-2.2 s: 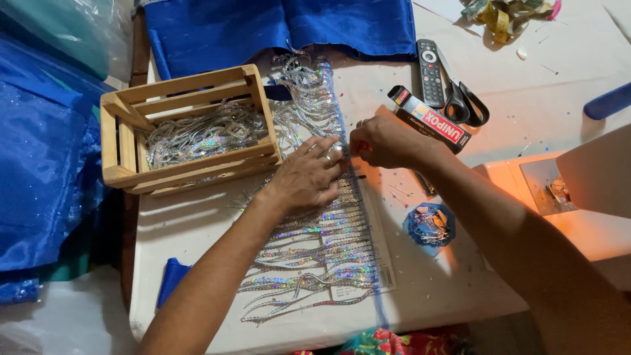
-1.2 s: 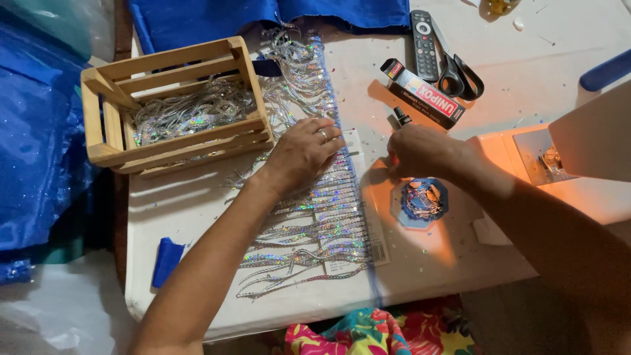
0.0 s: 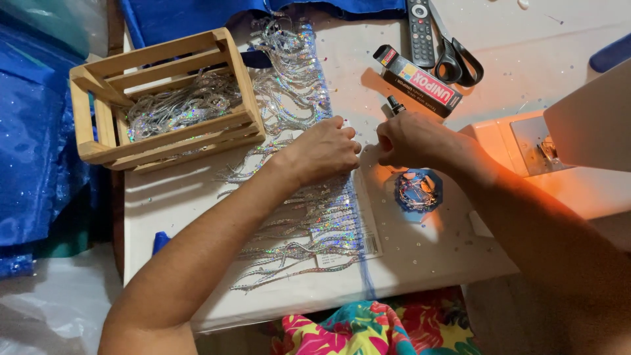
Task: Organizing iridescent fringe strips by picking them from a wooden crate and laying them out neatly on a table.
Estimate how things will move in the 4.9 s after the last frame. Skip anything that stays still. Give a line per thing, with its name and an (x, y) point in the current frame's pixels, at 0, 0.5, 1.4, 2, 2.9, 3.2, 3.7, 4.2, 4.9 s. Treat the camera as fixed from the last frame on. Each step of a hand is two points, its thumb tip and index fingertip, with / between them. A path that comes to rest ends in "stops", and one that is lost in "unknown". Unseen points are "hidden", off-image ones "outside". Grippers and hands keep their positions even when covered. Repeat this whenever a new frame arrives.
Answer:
left hand: (344, 154)/(343, 164) (340, 157)/(340, 166) (339, 172)/(335, 170) (330, 187)/(338, 170) (331, 189)/(338, 169) (331, 192)/(341, 170) (335, 193)/(338, 167) (335, 194)/(338, 166) (340, 188)/(338, 165)
right hand: (376, 159)/(387, 146) (373, 157)/(386, 147) (375, 155)/(390, 151) (366, 154)/(360, 150) (359, 158)/(354, 156) (360, 159)/(355, 157) (359, 157)/(355, 157) (356, 157)/(354, 158) (379, 163)/(391, 156)

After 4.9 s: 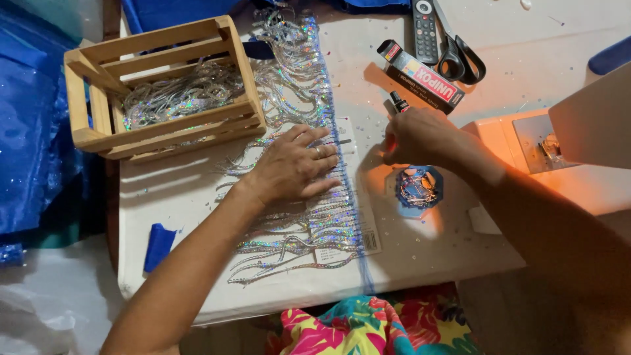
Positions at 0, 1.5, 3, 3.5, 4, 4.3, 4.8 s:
left hand: (340, 182)/(339, 160) (351, 196)/(351, 205) (346, 222)/(346, 203) (345, 224)/(348, 201) (347, 230)/(345, 203) stops
right hand: (379, 159)/(391, 152) (417, 252)/(420, 248) (378, 201)/(372, 200) (372, 200)/(362, 200) stops

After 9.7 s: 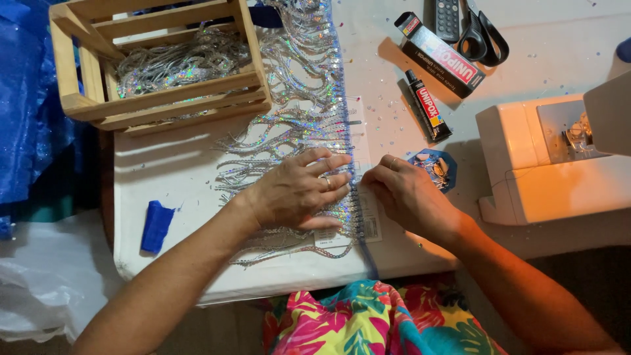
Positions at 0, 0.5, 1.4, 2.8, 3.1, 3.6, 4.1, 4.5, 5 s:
left hand: (347, 229)/(346, 189) (350, 218)/(351, 190) (366, 225)/(358, 221) (356, 262)/(360, 228) (355, 263)/(352, 235) (327, 327)/(312, 334) (300, 290)/(300, 298) (320, 254)/(318, 260) (340, 301)/(333, 299)
right hand: (372, 182)/(367, 182) (381, 190)/(376, 185) (391, 247)/(392, 242) (366, 229)/(382, 222) (441, 266)/(460, 269) (589, 287)/(590, 266) (559, 142)/(554, 121) (551, 115)/(548, 94) (541, 250)/(548, 233)

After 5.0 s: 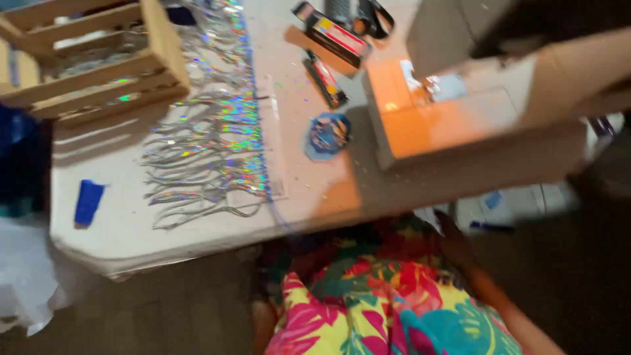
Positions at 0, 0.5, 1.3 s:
left hand: (272, 324)/(270, 325) (309, 350)/(303, 346) (301, 324)/(304, 325)
right hand: (429, 227)/(437, 210) (382, 260)/(373, 242) (454, 259)/(456, 242)

